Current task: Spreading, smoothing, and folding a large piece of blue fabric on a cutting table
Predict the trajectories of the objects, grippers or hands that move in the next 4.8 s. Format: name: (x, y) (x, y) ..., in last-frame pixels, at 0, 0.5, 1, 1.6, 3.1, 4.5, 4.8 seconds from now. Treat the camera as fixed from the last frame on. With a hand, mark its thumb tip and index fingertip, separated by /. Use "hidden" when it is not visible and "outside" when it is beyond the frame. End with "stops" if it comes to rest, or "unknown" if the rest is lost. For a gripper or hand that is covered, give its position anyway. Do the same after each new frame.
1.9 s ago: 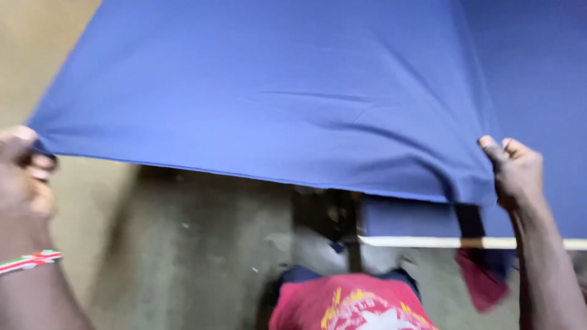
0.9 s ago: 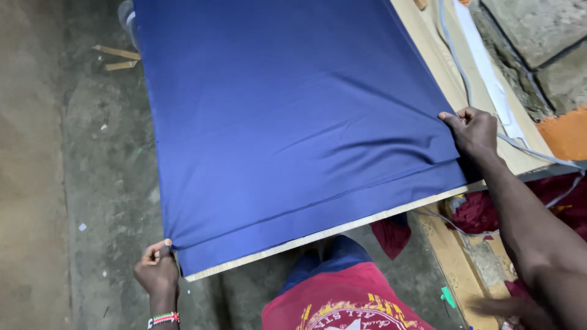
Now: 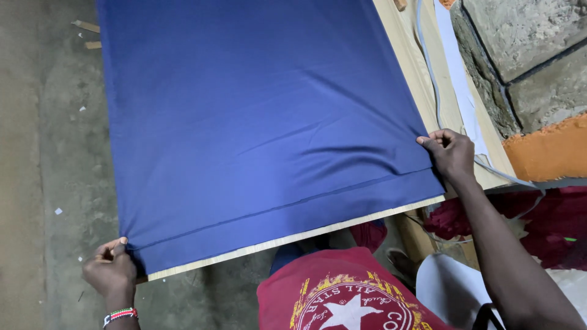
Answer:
large blue fabric sheet: (259, 108) (256, 116) (258, 122) (259, 120) (264, 128) (280, 140) (278, 140)
left hand: (121, 240)/(123, 242) (121, 248)/(120, 248) (123, 250)/(122, 250) (123, 250)/(123, 252) (126, 258)/(126, 259) (127, 267)/(130, 267) (128, 266)/(131, 268)
right hand: (419, 139)/(427, 143) (418, 152)/(427, 153) (420, 154)/(429, 156) (422, 153)/(429, 157) (425, 163)/(433, 165) (438, 171)/(443, 173) (439, 170)/(442, 170)

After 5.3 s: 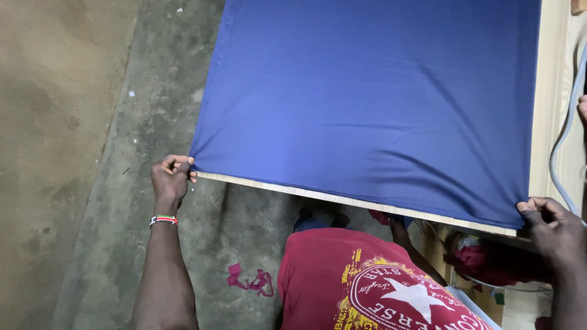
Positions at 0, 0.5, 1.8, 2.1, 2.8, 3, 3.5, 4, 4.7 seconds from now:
large blue fabric sheet: (371, 101) (372, 101) (363, 96) (368, 87) (365, 88) (357, 86) (313, 86) (295, 78) (288, 11)
left hand: (191, 157)/(191, 161) (193, 158)/(192, 161) (193, 161)/(191, 162) (194, 162)/(192, 163) (196, 164)/(196, 165) (199, 164)/(199, 164) (203, 165)/(204, 164) (201, 165)/(203, 163) (238, 74)/(225, 63)
right hand: (522, 206)/(525, 207) (520, 206)/(525, 210) (444, 119)/(422, 119) (428, 172)/(410, 162) (372, 133)/(359, 129) (362, 66)/(344, 77) (237, 118)/(239, 96) (209, 189)/(200, 146) (211, 182)/(209, 146)

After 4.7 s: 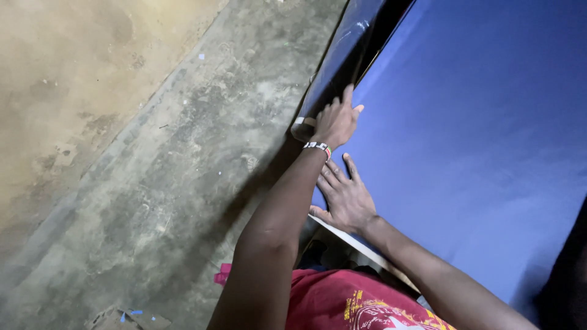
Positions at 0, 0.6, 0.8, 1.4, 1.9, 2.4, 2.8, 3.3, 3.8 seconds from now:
left hand: (360, 109)/(351, 91) (353, 111)/(340, 109) (353, 113)/(339, 110) (366, 99)/(356, 80) (369, 93)/(351, 87) (358, 141)/(353, 111) (389, 151)/(384, 123) (390, 157)/(377, 121) (366, 147)/(354, 113)
right hand: (303, 210)/(312, 171) (373, 79)/(383, 63) (369, 41)/(403, 23) (360, 49)/(395, 28) (361, 50)/(396, 30) stops

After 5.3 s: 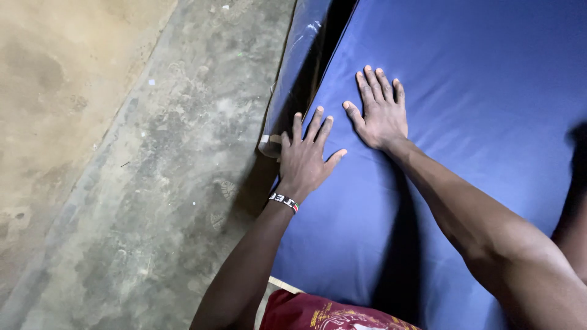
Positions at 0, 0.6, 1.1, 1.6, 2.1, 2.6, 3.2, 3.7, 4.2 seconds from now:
left hand: (344, 153)/(329, 120) (343, 153)/(328, 120) (318, 176)/(310, 144) (267, 228)/(261, 202) (263, 227)/(258, 206) (284, 191)/(275, 174) (343, 199)/(335, 165) (333, 189)/(338, 165) (333, 190)/(336, 167)
right hand: (344, 105)/(358, 76) (343, 105)/(357, 77) (341, 106)/(356, 77) (343, 105)/(358, 77) (272, 227)/(272, 173) (265, 276)/(269, 239) (293, 293)/(297, 281) (328, 237)/(341, 188) (315, 313)/(308, 259)

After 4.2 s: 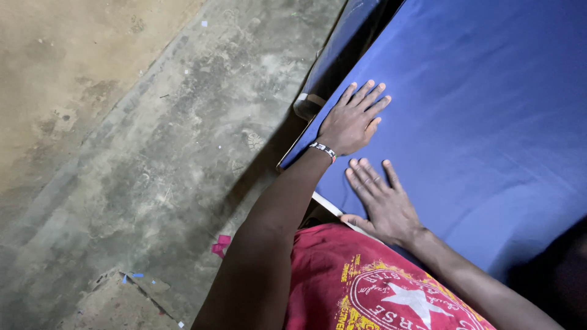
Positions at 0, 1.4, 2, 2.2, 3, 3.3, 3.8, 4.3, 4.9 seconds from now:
left hand: (380, 120)/(389, 98) (258, 167)/(267, 159) (165, 100)/(177, 98) (162, 47)/(184, 43) outside (174, 40)/(175, 41) (191, 52)/(178, 64) (186, 15)/(188, 26) (236, 49)/(233, 56)
right hand: (339, 222)/(345, 172) (363, 178)/(374, 154) (281, 96)/(285, 94) (295, 44)/(293, 48) (306, 14)/(303, 13) (253, 58)/(260, 63) (223, 43)/(221, 47) (184, 52)/(190, 60) (189, 76)/(200, 84)

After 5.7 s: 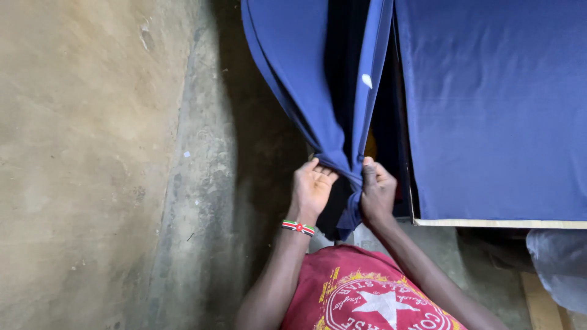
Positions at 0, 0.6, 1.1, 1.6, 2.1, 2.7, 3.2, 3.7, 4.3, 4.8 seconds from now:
blue fabric sheet with white marks: (326, 82) (336, 135) (333, 101) (339, 106) (322, 107) (321, 133) (319, 151) (343, 190) (362, 211) (337, 202)
left hand: (320, 157)/(322, 152) (270, 198)/(267, 197) (340, 154)/(329, 150) (318, 157)/(313, 174) (335, 176)/(326, 192) (325, 204)/(321, 220) (317, 233)/(317, 245) (341, 256)/(341, 265) (363, 298)/(367, 307) (341, 293)/(339, 302)
right hand: (366, 160)/(360, 179) (432, 157)/(429, 162) (360, 200)/(349, 193) (399, 177)/(389, 177) (350, 189)/(344, 194) (330, 225)/(333, 223) (326, 248)/(326, 245) (353, 283)/(358, 276) (368, 313)/(369, 305) (345, 311)/(347, 303)

